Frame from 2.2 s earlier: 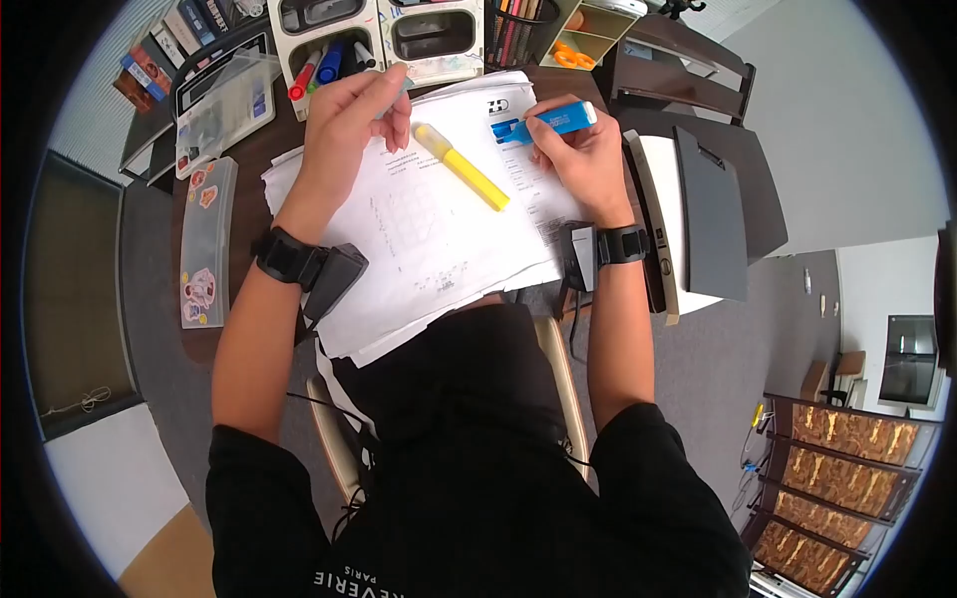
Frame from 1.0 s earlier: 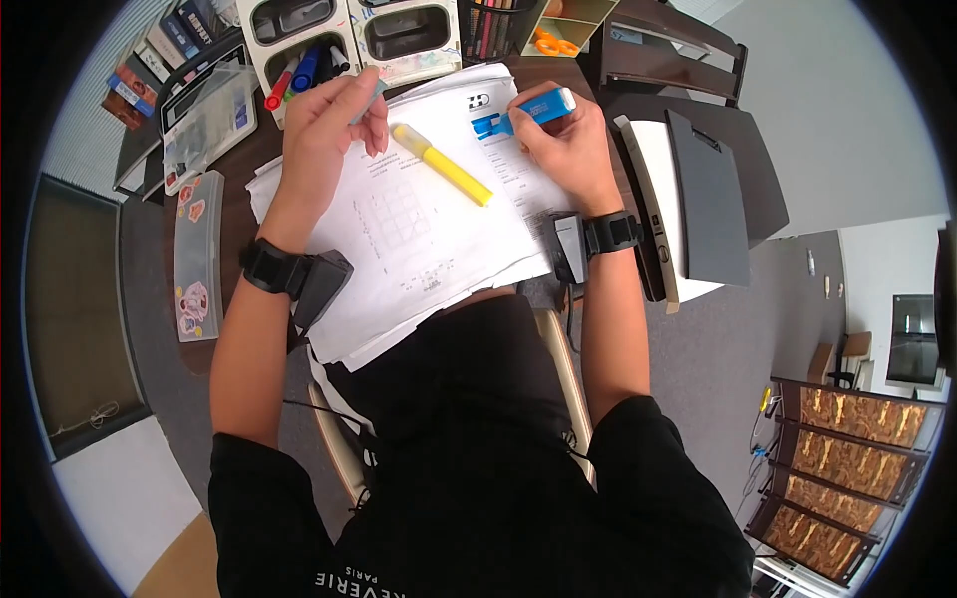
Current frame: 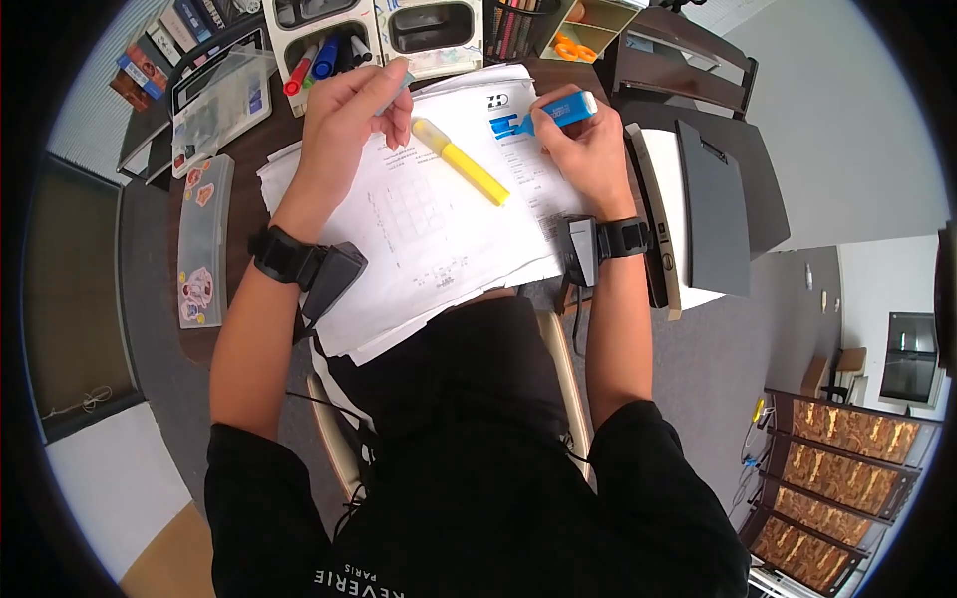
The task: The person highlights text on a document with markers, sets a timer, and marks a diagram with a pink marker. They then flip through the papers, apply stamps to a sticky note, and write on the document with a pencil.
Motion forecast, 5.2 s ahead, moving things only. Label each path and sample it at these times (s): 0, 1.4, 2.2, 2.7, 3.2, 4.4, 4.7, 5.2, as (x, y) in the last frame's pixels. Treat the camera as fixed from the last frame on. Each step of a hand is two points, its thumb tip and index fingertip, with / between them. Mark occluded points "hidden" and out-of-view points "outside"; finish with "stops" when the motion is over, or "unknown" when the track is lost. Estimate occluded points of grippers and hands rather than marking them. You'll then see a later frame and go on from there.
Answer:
blue highlighter: (558, 114) (559, 113) (582, 98) (611, 86) (552, 103) (552, 94) outside (452, 100)
translucent blue highlighter cap: hidden (400, 79) (416, 83) (451, 109) (462, 127) (473, 135) (419, 69) (437, 103)
translucent yellow highlighter cap: (429, 135) (429, 135) (429, 135) (429, 135) (429, 135) (429, 135) (429, 135) (418, 164)
right hand: (535, 118)/(538, 118) (535, 118)/(536, 119) (558, 103)/(555, 92) (596, 104)/(576, 88) (527, 142)/(516, 118) (540, 117)/(532, 125) (566, 103)/(565, 91) (515, 199)/(519, 186)

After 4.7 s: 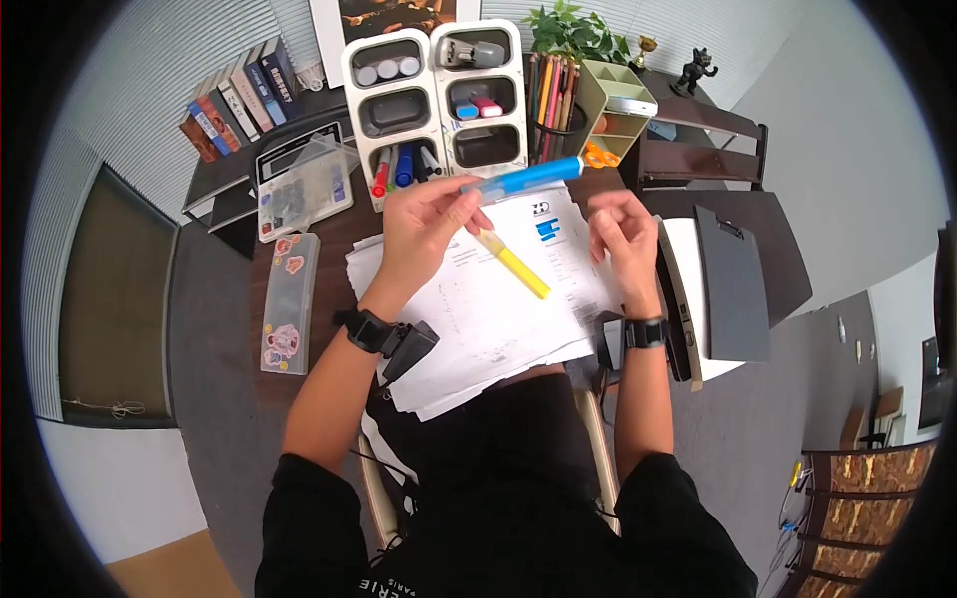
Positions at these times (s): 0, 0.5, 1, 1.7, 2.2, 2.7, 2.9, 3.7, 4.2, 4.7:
blue highlighter: (532, 176) (528, 220) (507, 213) (496, 233) (495, 256) stops
translucent blue highlighter cap: (483, 191) (494, 215) (477, 194) (460, 211) (456, 231) (452, 250) stops
yellow highlighter: (519, 268) (531, 281) (576, 269) (584, 273) (587, 264) (576, 285) (569, 291) (617, 269) (623, 252) (587, 241)
translucent yellow highlighter cap: (489, 241) (472, 278) (529, 300) (540, 296) (538, 260) (528, 276) (520, 287) (503, 261) (490, 238) (479, 243)
left hand: (474, 199)/(484, 179) (491, 228)/(499, 206) (479, 207)/(483, 176) (466, 198)/(467, 192) (496, 222)/(500, 219) (535, 295)/(532, 280) (530, 297)/(514, 296) (522, 261)/(520, 272) (497, 220)/(504, 230) (494, 217)/(499, 234)
right hand: (592, 215)/(592, 205) (555, 294)/(557, 284) (591, 255)/(585, 256) (587, 258)/(584, 252) (594, 261)/(592, 248) (561, 297)/(557, 273) (555, 302)/(551, 280) (617, 261)/(605, 251) (612, 240)/(612, 236) (581, 230)/(578, 228)

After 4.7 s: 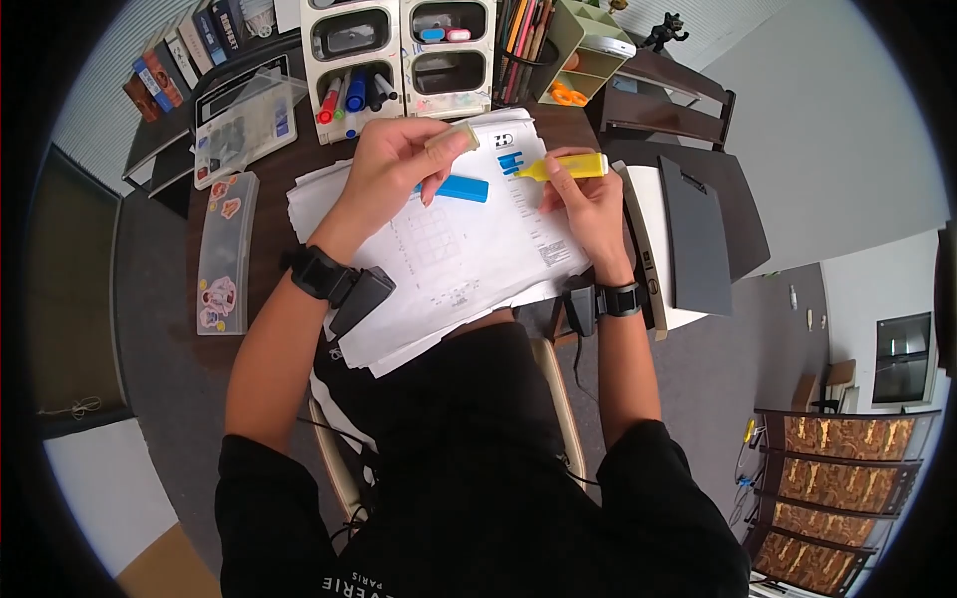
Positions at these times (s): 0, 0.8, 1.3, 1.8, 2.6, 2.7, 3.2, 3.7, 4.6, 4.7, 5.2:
yellow highlighter: (565, 167) (561, 181) (559, 181) (556, 183) (553, 184) (553, 185) (556, 183) (563, 181) (569, 179) (569, 180) (585, 179)
right hand: (552, 161)/(547, 160) (545, 178)/(543, 169) (540, 179)/(542, 171) (538, 181)/(538, 173) (534, 184)/(534, 176) (536, 183)/(536, 175) (538, 181)/(538, 175) (544, 176)/(545, 173) (552, 172)/(552, 171) (552, 174)/(553, 173) (571, 167)/(569, 164)

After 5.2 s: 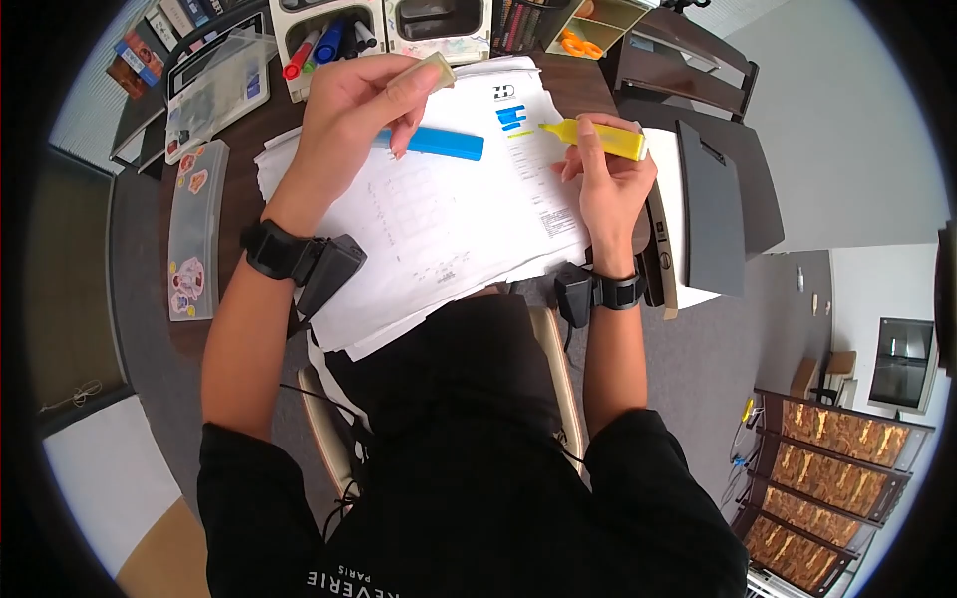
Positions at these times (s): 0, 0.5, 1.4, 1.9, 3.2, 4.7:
yellow highlighter: (598, 138) (570, 141) (566, 139) (581, 136) (571, 145) (573, 144)
right hand: (582, 124)/(580, 120) (549, 135)/(550, 124) (545, 136)/(545, 128) (561, 127)/(560, 127) (549, 140)/(547, 136) (553, 137)/(554, 135)

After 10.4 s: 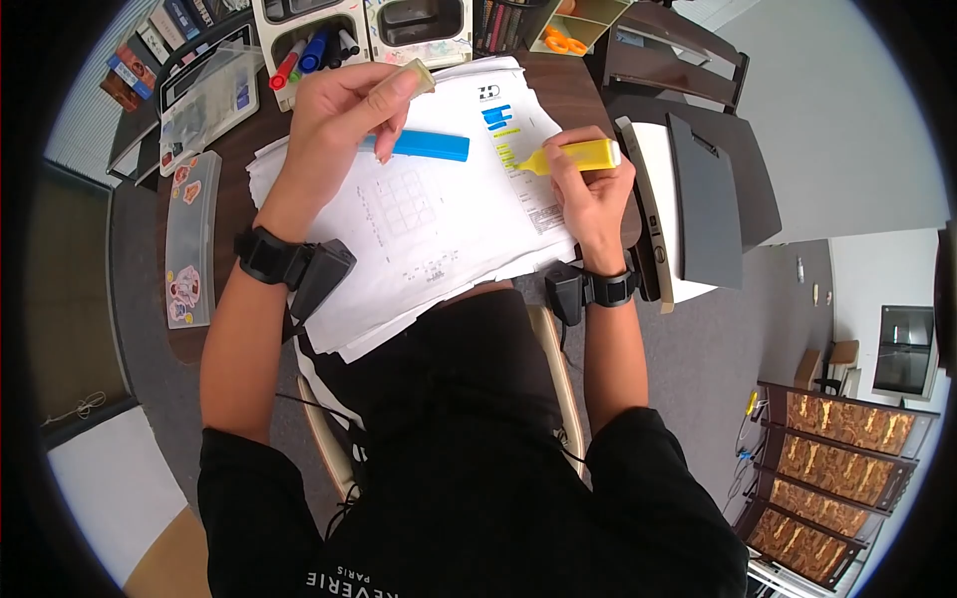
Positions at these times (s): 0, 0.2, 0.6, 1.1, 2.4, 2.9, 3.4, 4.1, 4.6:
yellow highlighter: (573, 157) (564, 160) (560, 160) (563, 156) (562, 162) (573, 156) (591, 145) (581, 162) (575, 163)
right hand: (550, 151)/(548, 150) (543, 154)/(541, 153) (538, 156)/(537, 154) (544, 151)/(546, 151) (540, 160)/(541, 159) (557, 153)/(554, 152) (576, 135)/(570, 135) (564, 156)/(560, 152) (558, 158)/(555, 155)

